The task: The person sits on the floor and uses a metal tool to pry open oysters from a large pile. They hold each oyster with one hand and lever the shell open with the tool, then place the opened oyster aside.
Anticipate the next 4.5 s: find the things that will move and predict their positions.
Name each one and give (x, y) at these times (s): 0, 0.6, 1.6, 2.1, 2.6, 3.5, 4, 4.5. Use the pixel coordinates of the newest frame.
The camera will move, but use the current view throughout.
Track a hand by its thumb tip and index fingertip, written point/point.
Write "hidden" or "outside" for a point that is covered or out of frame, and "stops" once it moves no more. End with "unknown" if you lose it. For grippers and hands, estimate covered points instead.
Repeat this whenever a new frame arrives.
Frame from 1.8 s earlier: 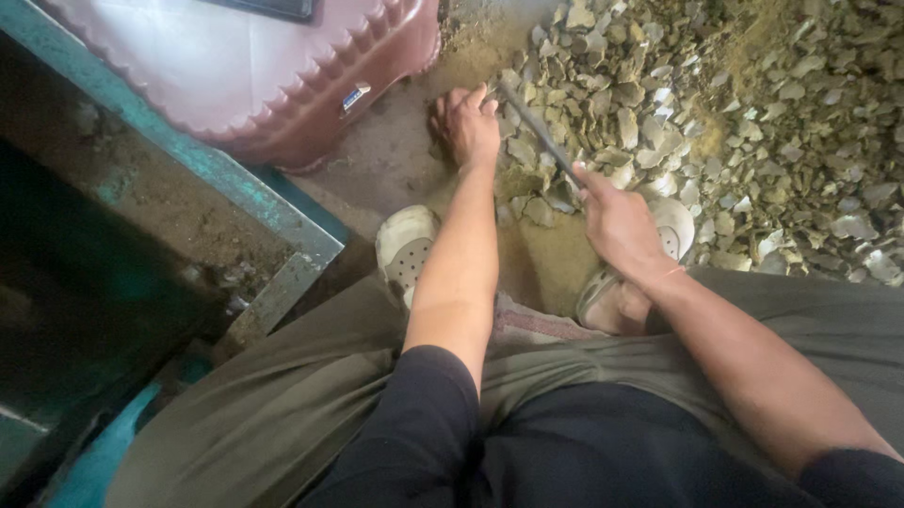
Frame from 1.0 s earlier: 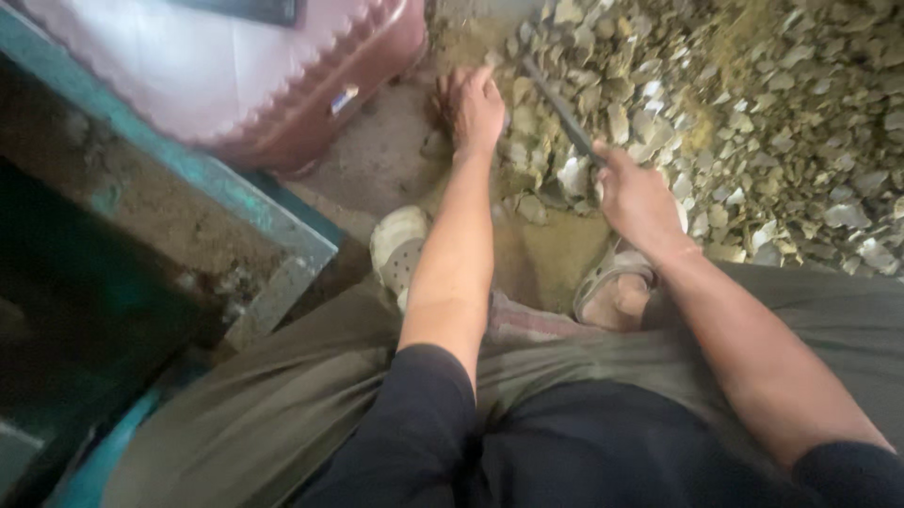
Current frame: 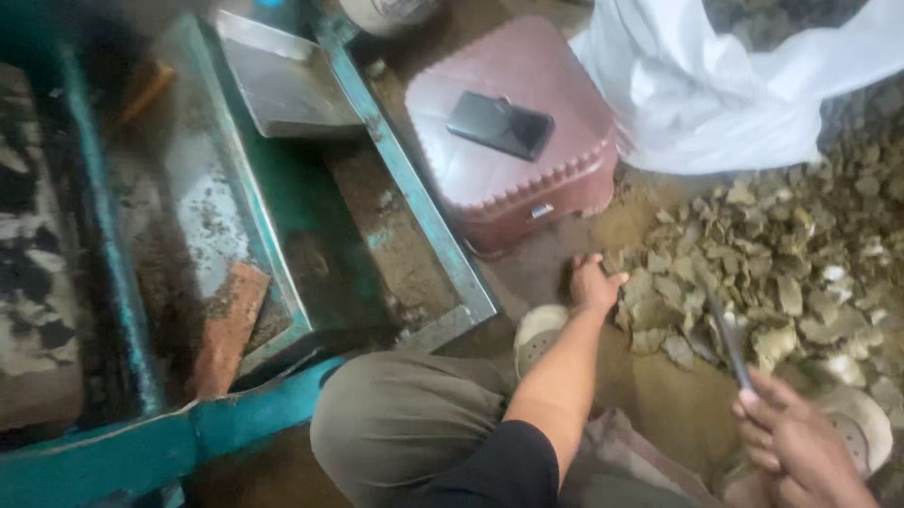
dark metal rod tool: (725, 327) (746, 313) (710, 283) (696, 253) (706, 263) (724, 292) (698, 299) (695, 288)
grey oyster shell piece: hidden hidden hidden hidden hidden (644, 282) (626, 246) (663, 257)
left hand: (626, 275)/(600, 255) (618, 243)/(614, 235) (674, 246)/(664, 230) (665, 236)/(655, 228) (668, 232)/(660, 223) (633, 250)/(628, 248) (619, 249)/(609, 241) (652, 267)/(641, 261)
right hand: (742, 388)/(739, 367) (746, 379)/(756, 357) (733, 360)/(740, 336) (722, 334)/(725, 310) (730, 331)/(731, 308) (751, 356)/(755, 333) (733, 361)/(728, 337) (726, 364)/(724, 337)

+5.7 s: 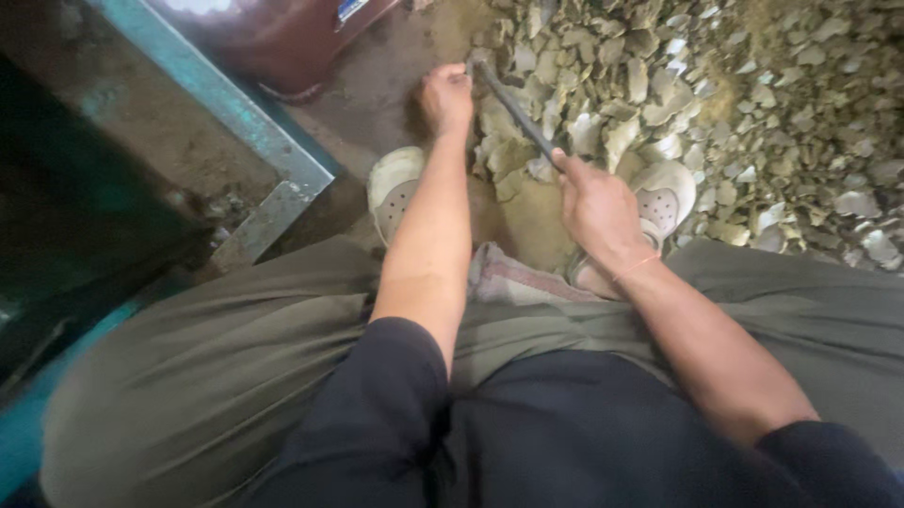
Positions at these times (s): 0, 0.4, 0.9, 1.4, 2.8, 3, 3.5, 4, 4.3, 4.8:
dark metal rod tool: (517, 113) (521, 114) (559, 98) (590, 119) (572, 97) (599, 127) (605, 200) (646, 173) (634, 156) (532, 104)
tan oyster shell piece: hidden hidden hidden hidden hidden hidden (493, 119) (479, 85) (474, 110) (466, 92)
left hand: (469, 73)/(465, 64) (469, 80)/(467, 74) (492, 83)/(488, 74) (523, 73)/(510, 41) (472, 12)/(474, 10) (470, 14)/(459, 11) (512, 158)/(481, 151) (470, 87)/(454, 80) (456, 107)/(437, 100) (458, 106)/(445, 100)
right hand: (568, 180)/(560, 159) (569, 181)/(559, 157) (600, 177)/(592, 151) (626, 184)/(624, 157) (609, 163)/(605, 137) (654, 191)/(645, 165) (632, 214)/(635, 212) (659, 161)/(650, 182) (664, 160)/(642, 162) (544, 108)/(539, 112)

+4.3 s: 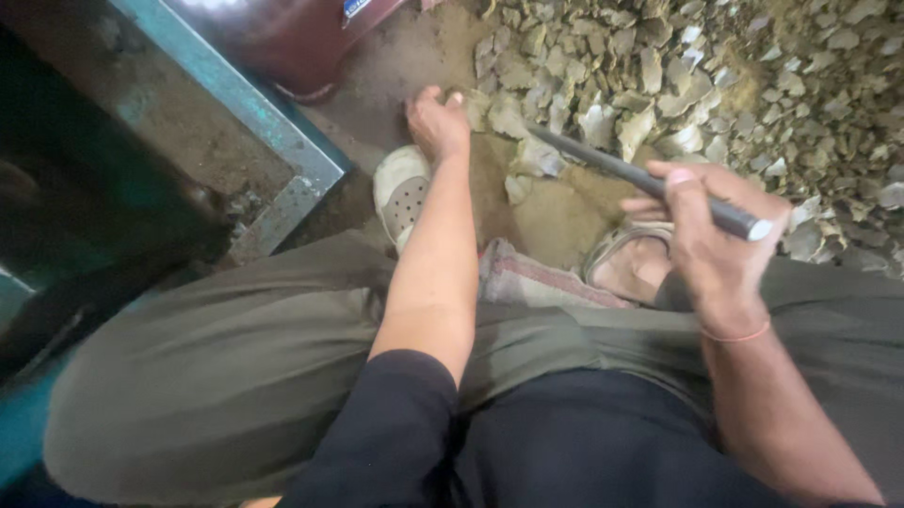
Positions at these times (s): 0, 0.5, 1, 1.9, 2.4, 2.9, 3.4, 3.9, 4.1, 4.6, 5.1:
dark metal rod tool: (638, 176) (527, 118) (510, 113) (581, 135) (603, 178) (545, 183) (566, 175) (545, 172) (536, 170) (563, 148) (593, 156)
tan oyster shell piece: (476, 109) (468, 89) (469, 97) (500, 115) hidden hidden hidden hidden hidden hidden hidden
left hand: (457, 105)/(437, 99) (459, 103)/(446, 98) (458, 100)/(449, 94) (498, 123)/(485, 100) (487, 159)/(474, 161) (485, 149)/(481, 150) (481, 137)/(476, 151) (483, 136)/(481, 151) (484, 135)/(480, 151) (510, 120)/(501, 110) (511, 123)/(495, 112)
right hand: (671, 183)/(648, 182) (539, 124)/(535, 127) (531, 100)/(525, 115) (602, 110)/(595, 141) (626, 170)/(611, 178) (569, 182)/(565, 198) (574, 167)/(571, 179) (558, 171)/(554, 175) (558, 163)/(564, 185) (575, 137)/(566, 151) (616, 134)/(597, 146)

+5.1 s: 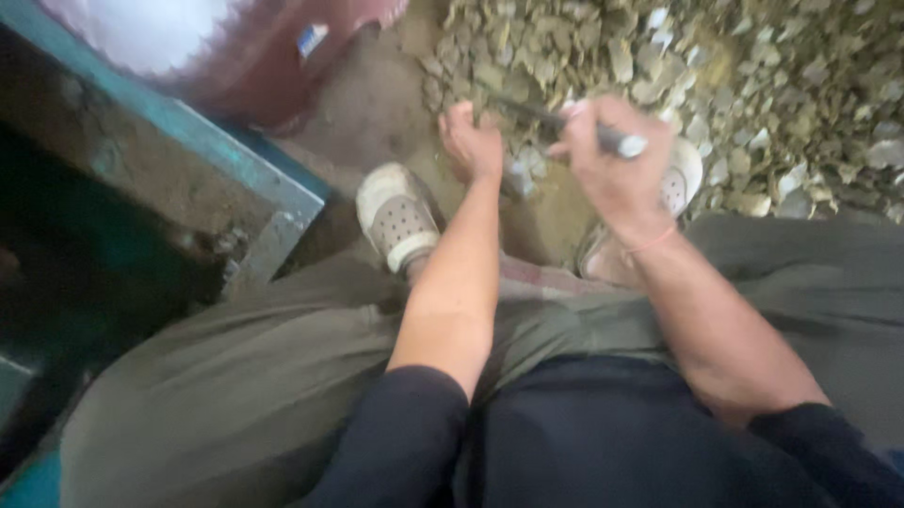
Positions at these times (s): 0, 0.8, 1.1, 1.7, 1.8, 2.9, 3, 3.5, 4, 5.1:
dark metal rod tool: (559, 123) (644, 107) (612, 110) (589, 97) (591, 96) (590, 102) (614, 90) (642, 71) (650, 81) (571, 103)
olive oyster shell piece: hidden (514, 87) (488, 90) (495, 97) (495, 98) hidden hidden hidden hidden hidden
left hand: (487, 115)/(470, 106) (504, 96)/(501, 63) (474, 83)/(463, 77) (490, 110)/(472, 84) (493, 113)/(474, 88) (493, 94)/(470, 69) (486, 71)/(472, 45) (521, 62)/(501, 60) (503, 79)/(481, 52) (496, 90)/(486, 84)
right hand: (577, 99)/(562, 114) (679, 86)/(652, 104) (645, 101)/(621, 112) (626, 89)/(608, 97) (623, 87)/(600, 94) (610, 80)/(594, 102) (648, 75)/(626, 93) (679, 61)/(655, 69) (680, 77)/(658, 92) (582, 107)/(574, 121)

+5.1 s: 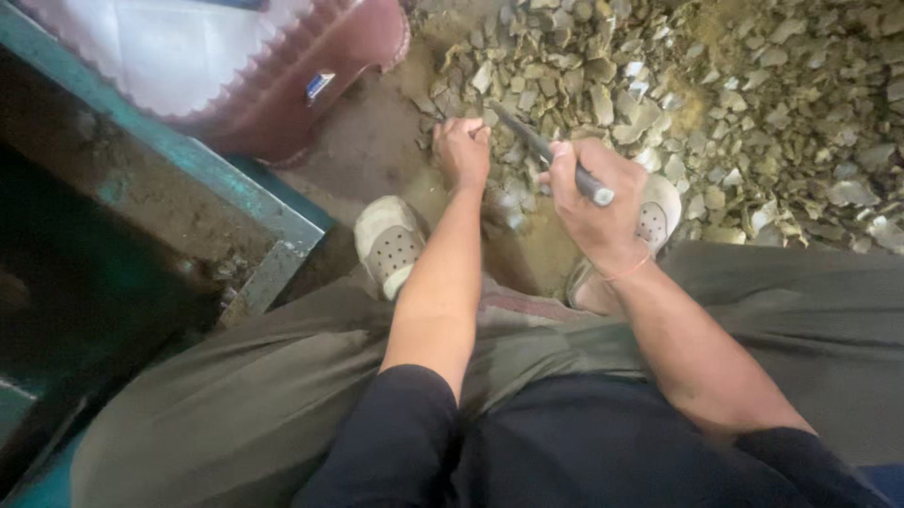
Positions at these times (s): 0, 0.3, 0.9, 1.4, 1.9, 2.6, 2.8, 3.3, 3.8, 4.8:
dark metal rod tool: (545, 150) (581, 134) (613, 134) (579, 127) (630, 119) (635, 112) (603, 133) (566, 127) (533, 130) (527, 133)
small grey oyster shell piece: hidden hidden hidden hidden (495, 73) (494, 80) (498, 89) (482, 100) hidden hidden
left hand: (485, 138)/(476, 133) (487, 137)/(476, 133) (504, 125)/(508, 115) (512, 121)/(509, 109) (516, 119)/(509, 91) (482, 79)/(475, 72) (502, 97)/(486, 80) (485, 98)/(476, 79) (494, 106)/(481, 100) (486, 115)/(478, 106)
right hand: (555, 153)/(549, 165) (592, 130)/(576, 143) (626, 114)/(609, 134) (605, 115)/(601, 140) (642, 101)/(622, 122) (652, 105)/(636, 119) (591, 155)/(598, 139) (585, 182)/(579, 164) (567, 191)/(559, 157) (570, 224)/(566, 188)

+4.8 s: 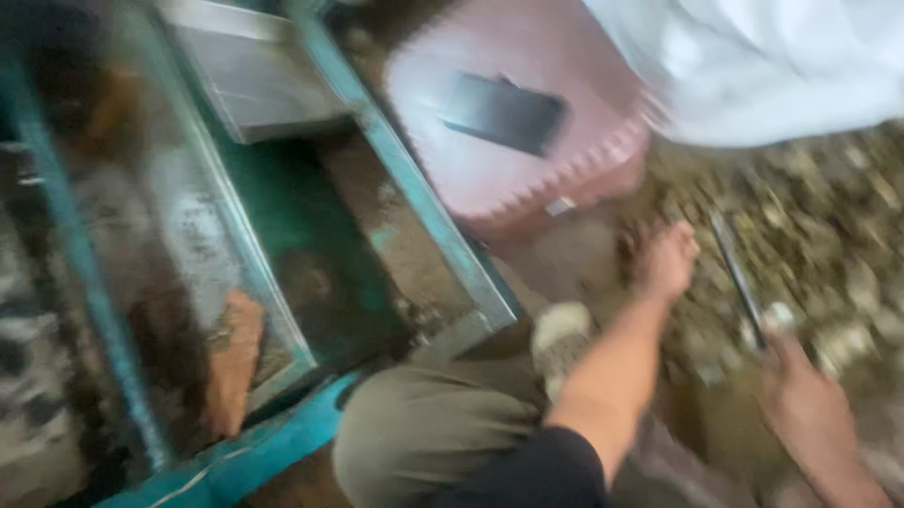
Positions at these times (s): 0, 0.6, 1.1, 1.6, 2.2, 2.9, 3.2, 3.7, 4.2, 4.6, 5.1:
dark metal rod tool: (737, 278) (832, 396) (874, 438) (859, 424) (855, 407) (811, 314) (788, 281) (718, 228) (763, 224) (765, 225) (722, 242)
left hand: (694, 251)/(687, 241) (672, 228)/(667, 197) (696, 220)/(691, 193) (695, 253)/(687, 226) (794, 333)/(814, 308) (677, 268)/(671, 263) (680, 249)/(672, 249) (690, 251)/(679, 245) (686, 252)/(680, 244) (686, 256)/(678, 239) (689, 256)/(683, 235)
right hand: (773, 386)/(776, 345) outside outside outside outside (897, 370)/(903, 361) (878, 345)/(891, 344) (764, 250)/(780, 255) (797, 245)/(824, 257) (818, 269)/(846, 279) (766, 277)/(788, 281)

